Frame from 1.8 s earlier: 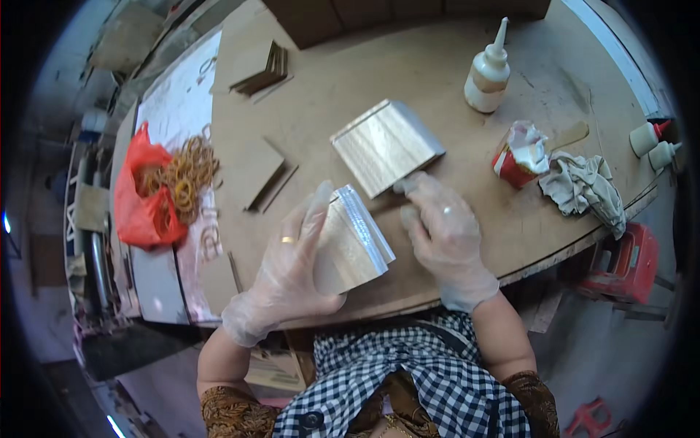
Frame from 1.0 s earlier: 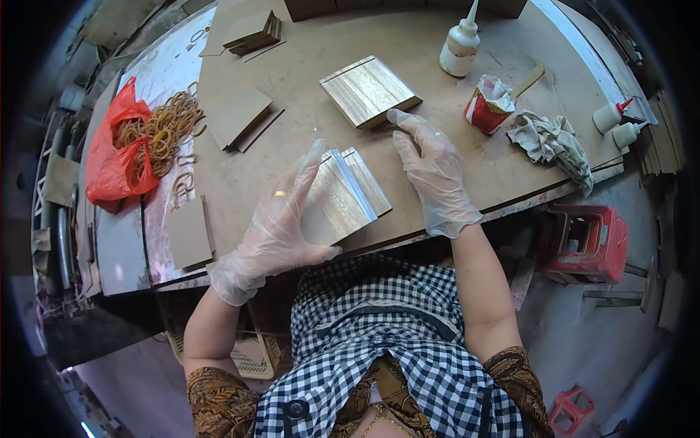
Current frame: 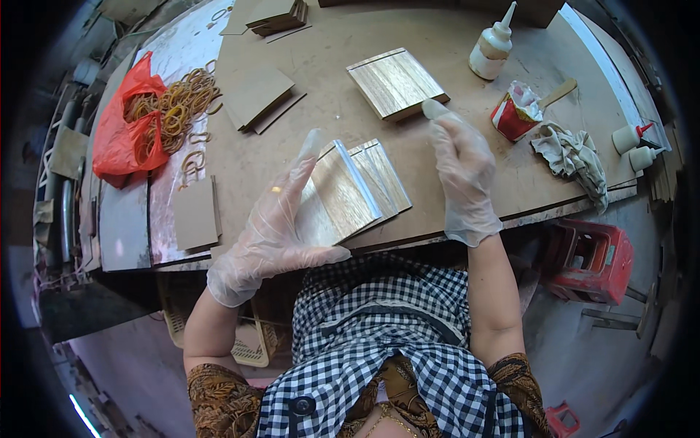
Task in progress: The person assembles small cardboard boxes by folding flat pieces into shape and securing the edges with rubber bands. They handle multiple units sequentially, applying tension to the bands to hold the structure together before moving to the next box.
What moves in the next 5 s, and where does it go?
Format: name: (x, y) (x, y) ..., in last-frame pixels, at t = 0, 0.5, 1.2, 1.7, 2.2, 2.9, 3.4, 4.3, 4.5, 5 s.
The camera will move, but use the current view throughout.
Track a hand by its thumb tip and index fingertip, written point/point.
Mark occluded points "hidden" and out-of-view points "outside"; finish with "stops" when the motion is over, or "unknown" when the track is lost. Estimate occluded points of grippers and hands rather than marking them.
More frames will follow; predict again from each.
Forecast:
grooved wood-grain panel: (329, 197) (336, 205) (330, 191) (266, 227) (253, 237) stops
grooved wood-grain panel: hidden (384, 216) (400, 215) (379, 196) (390, 188) (356, 205) stops
plain brown square board: (196, 214) (196, 214) (196, 214) (196, 214) (196, 214) (188, 191) (232, 191) (260, 186) stops
left hand: (342, 263)/(314, 150) (349, 281)/(304, 157) (348, 256)/(301, 137) (277, 274)/(257, 185) (218, 267)/(171, 186) (173, 214)/(174, 194) (173, 217)/(179, 200) (215, 230)/(199, 221) stops
right hand: (434, 129)/(437, 115) (358, 234)/(357, 190) (378, 232)/(372, 220) (401, 223)/(399, 209) (423, 229)/(416, 237) (345, 241)/(346, 221) (240, 196)/(231, 188) (268, 188)/(257, 181) (271, 186)/(259, 179) (272, 182)/(265, 176)

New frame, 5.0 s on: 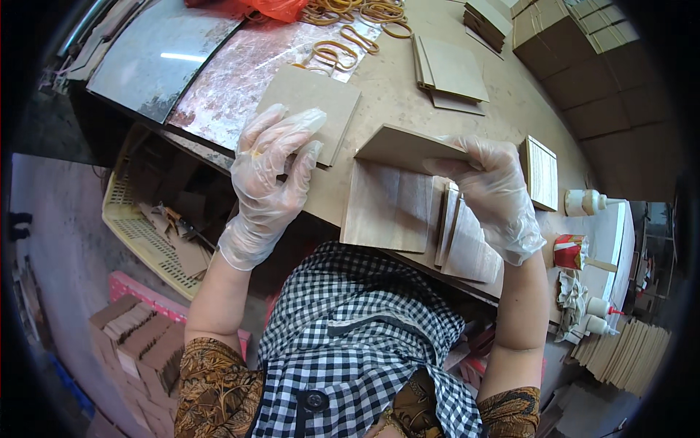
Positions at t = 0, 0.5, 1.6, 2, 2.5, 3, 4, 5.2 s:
grooved wood-grain panel: (472, 243) (472, 243) (474, 235) (478, 232) (477, 235) (315, 216) (305, 169) (349, 172)
plain brown square board: (411, 151) (398, 139) (398, 129) (402, 132) (396, 130) (410, 132) (409, 137) (405, 139)
left hand: (310, 146)/(308, 131) (434, 300)/(448, 274) (435, 256)/(472, 192) (426, 241)/(469, 204) (464, 213)/(456, 206) (276, 227)/(259, 182) (274, 200)/(245, 154) (340, 217)/(335, 158)
right hand: (435, 165)/(430, 152) (418, 151)/(423, 139) (414, 148)/(415, 116) (420, 151)/(419, 122) (420, 145)/(414, 118) (429, 142)/(427, 128) (425, 148)/(421, 139) (432, 154)/(419, 136)

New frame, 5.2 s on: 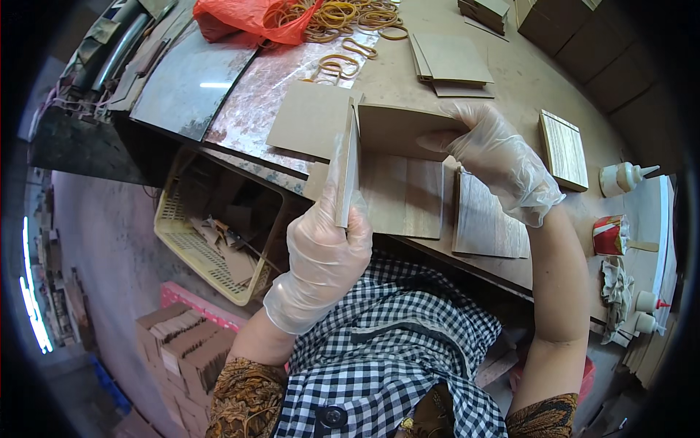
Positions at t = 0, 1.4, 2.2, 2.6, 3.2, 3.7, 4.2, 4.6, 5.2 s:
grooved wood-grain panel: (400, 197) (400, 197) (400, 197) (400, 197) (400, 197) (400, 191) (390, 180) (396, 184) (381, 158)
grooved wood-grain panel: (491, 219) (491, 219) (490, 208) (511, 211) (498, 205) (479, 199) (477, 196) (480, 201) (478, 205)
plain brown square board: (407, 131) (406, 128) (406, 128) (406, 128) (406, 128) (409, 130) (406, 126) (414, 129) (399, 117)
left hand: (350, 208)/(336, 153) (310, 218)/(302, 162) (448, 249)/(509, 159) (492, 257)/(544, 152) (262, 323)/(220, 177) (292, 144)/(335, 114) (322, 150)/(350, 115) (339, 145)/(359, 121) (337, 113)/(368, 91)
right hand: (436, 142)/(423, 127) (466, 117)/(454, 46) (491, 305)/(475, 299) (494, 291)/(484, 260) (480, 235)/(485, 218) (455, 222)/(470, 204) (456, 218)/(463, 196) (461, 229)/(460, 195) (459, 232)/(460, 198)

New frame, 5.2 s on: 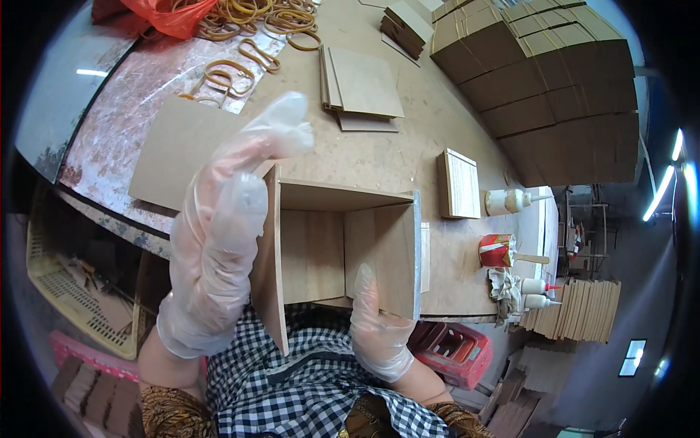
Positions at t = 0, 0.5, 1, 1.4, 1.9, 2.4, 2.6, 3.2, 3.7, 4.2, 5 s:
grooved wood-grain panel: (313, 255) (314, 255) (313, 253) (310, 260) (301, 258) (305, 258) (301, 255) (317, 281) stops
grooved wood-grain panel: (270, 261) (273, 295) (270, 297) (273, 305) (262, 249) (250, 238) (246, 234) (254, 249) stops
grooved wood-grain panel: (383, 254) (382, 257) (381, 256) (379, 258) (377, 240) (373, 243) (371, 239) (371, 245) stops
grooved wood-grain panel: (424, 256) (424, 256) (424, 256) (424, 256) (424, 256) (424, 256) (424, 256) (424, 256) (425, 275) (456, 348) (445, 373)
plain brown square board: (337, 197) (355, 199) (359, 198) (346, 204) (335, 204) (322, 188) (320, 188) (344, 215) stops
left hand: (253, 192)/(286, 141) (319, 178)/(325, 183) (312, 179)/(313, 198) (308, 181)/(312, 196) (83, 230)/(160, 102) (210, 264)/(235, 180) (180, 258)/(197, 198) (376, 349)/(416, 339) (379, 303)/(426, 210) (405, 377)/(453, 301) (440, 378)/(435, 314)
right hand: (364, 282)/(368, 253) (360, 274)/(360, 268) (357, 278)/(359, 262) (359, 288)/(356, 261) (419, 318)/(416, 267) (338, 295)/(359, 254) (346, 287)/(350, 297) (405, 326)/(404, 310) (405, 331)/(399, 318) (430, 381)/(415, 300) (433, 382)/(423, 293)

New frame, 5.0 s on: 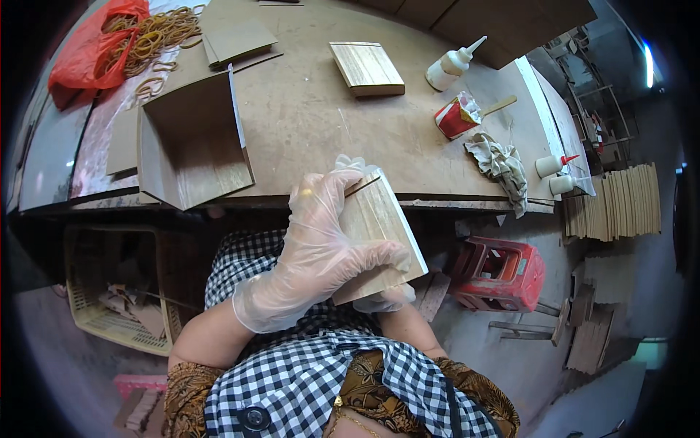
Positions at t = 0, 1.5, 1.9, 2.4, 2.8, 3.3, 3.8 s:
grooved wood-grain panel: (374, 235) (157, 123) (158, 125) (158, 129) (156, 131) (151, 136) (152, 136)
left hand: (402, 260)/(360, 179) (189, 243)/(143, 120) (184, 236)/(152, 120) (197, 227)/(149, 116) (193, 223)/(150, 117) (201, 226)/(149, 114) (200, 229)/(153, 115)
right hand: (378, 259)/(352, 169) (222, 174)/(163, 72) (221, 179)/(167, 81) (223, 179)/(164, 83) (225, 182)/(167, 87) (191, 198)/(168, 91) (194, 199)/(169, 93)

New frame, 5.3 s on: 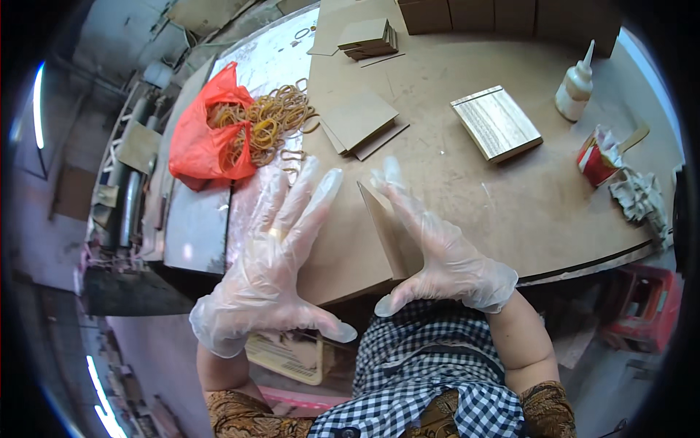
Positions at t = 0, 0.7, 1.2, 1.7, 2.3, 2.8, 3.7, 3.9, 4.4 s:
grooved wood-grain panel: (390, 232) (383, 242) (379, 244) (381, 245) (388, 241) (390, 245) hidden hidden hidden
right hand: (388, 316)/(387, 180) (377, 302)/(379, 186) (382, 296)/(378, 180) (381, 306)/(378, 183) (375, 313)/(370, 179) (376, 307)/(367, 179) (401, 311)/(374, 163) (396, 312)/(379, 166) (397, 295)/(364, 178)

